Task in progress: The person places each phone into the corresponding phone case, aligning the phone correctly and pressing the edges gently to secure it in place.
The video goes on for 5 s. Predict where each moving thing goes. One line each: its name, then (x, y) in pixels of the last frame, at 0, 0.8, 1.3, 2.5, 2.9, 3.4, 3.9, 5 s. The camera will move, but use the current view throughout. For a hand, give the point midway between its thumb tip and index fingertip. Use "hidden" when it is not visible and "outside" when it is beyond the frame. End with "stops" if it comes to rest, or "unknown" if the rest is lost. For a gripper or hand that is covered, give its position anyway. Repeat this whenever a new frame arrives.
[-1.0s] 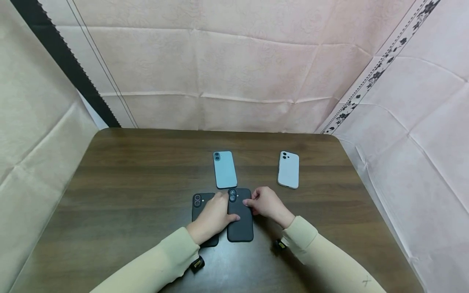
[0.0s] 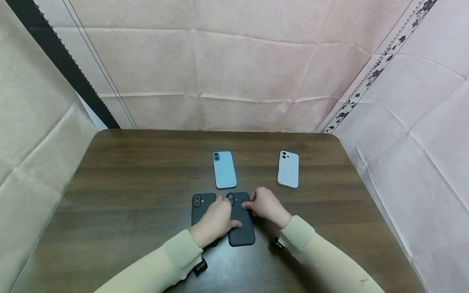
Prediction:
left hand: (234, 213) (233, 213) (228, 184) (222, 170) (224, 172) (223, 174) (222, 175) (220, 169)
right hand: (246, 207) (244, 207) (251, 186) (284, 163) (285, 165) (287, 169) (286, 170) (284, 171)

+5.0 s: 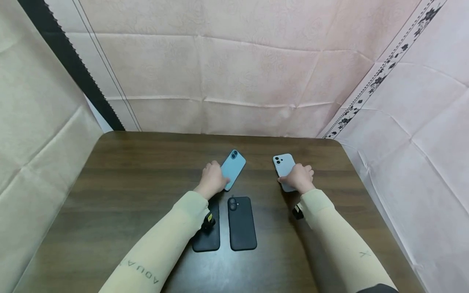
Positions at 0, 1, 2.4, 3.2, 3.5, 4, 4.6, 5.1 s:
light blue phone: (232, 169) (215, 163) (210, 171) (216, 172) (216, 172) (217, 173) (213, 174) (211, 174)
pale blue phone case: (287, 172) (288, 173) (248, 168) (239, 170) (238, 171) (234, 173) (229, 174) (227, 174)
left hand: (222, 173) (208, 168) (207, 175) (209, 172) (209, 172) (211, 173) stops
right hand: (286, 175) (294, 169) (255, 165) (246, 167) (245, 168) (241, 170) (236, 174) (234, 174)

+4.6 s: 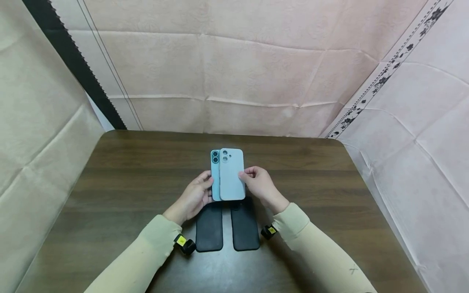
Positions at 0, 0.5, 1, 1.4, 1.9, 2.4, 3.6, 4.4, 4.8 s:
pale blue phone case: (232, 174) (230, 173) (228, 175) (225, 177) (227, 181) (228, 183) (230, 185) (230, 184) (227, 178)
left hand: (214, 174) (217, 173) (219, 174) (219, 176) (221, 179) (222, 180) (224, 182) (224, 182) (221, 178)
right hand: (239, 174) (237, 173) (236, 174) (234, 175) (236, 167) (238, 162) (238, 162) (237, 160) (234, 168)

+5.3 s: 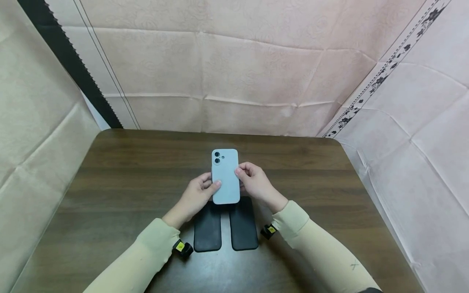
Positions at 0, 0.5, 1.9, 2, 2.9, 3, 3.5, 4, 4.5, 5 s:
pale blue phone case: (226, 176) (225, 176) (229, 171) (229, 171) (228, 170) (227, 169) (219, 161) (219, 161) (221, 163) (214, 170)
left hand: (219, 178) (218, 181) (222, 188) (222, 188) (221, 187) (220, 186) (215, 178) (216, 178) (217, 180) (205, 167)
right hand: (233, 170) (232, 172) (237, 166) (237, 166) (235, 165) (234, 165) (226, 181) (226, 180) (227, 182) (224, 189)

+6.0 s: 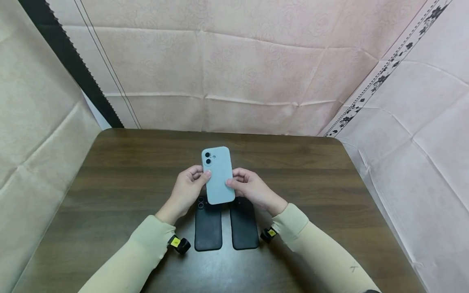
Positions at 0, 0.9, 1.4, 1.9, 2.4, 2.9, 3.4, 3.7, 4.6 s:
pale blue phone case: (218, 175) (218, 179) (218, 181) (218, 184) (217, 184) (217, 185) (217, 187) (219, 185) (220, 179)
right hand: (224, 179) (224, 181) (224, 184) (224, 186) (223, 187) (222, 186) (223, 189) (223, 186) (227, 181)

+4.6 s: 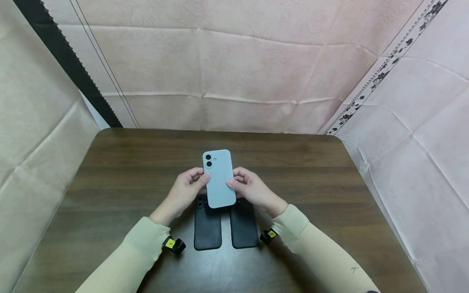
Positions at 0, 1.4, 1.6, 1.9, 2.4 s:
pale blue phone case: (219, 178) (180, 209) (176, 211) (171, 213) (168, 216)
left hand: (209, 175) (170, 204) (166, 206) (160, 209) (161, 210)
right hand: (225, 180) (190, 203) (187, 205) (182, 205) (177, 212)

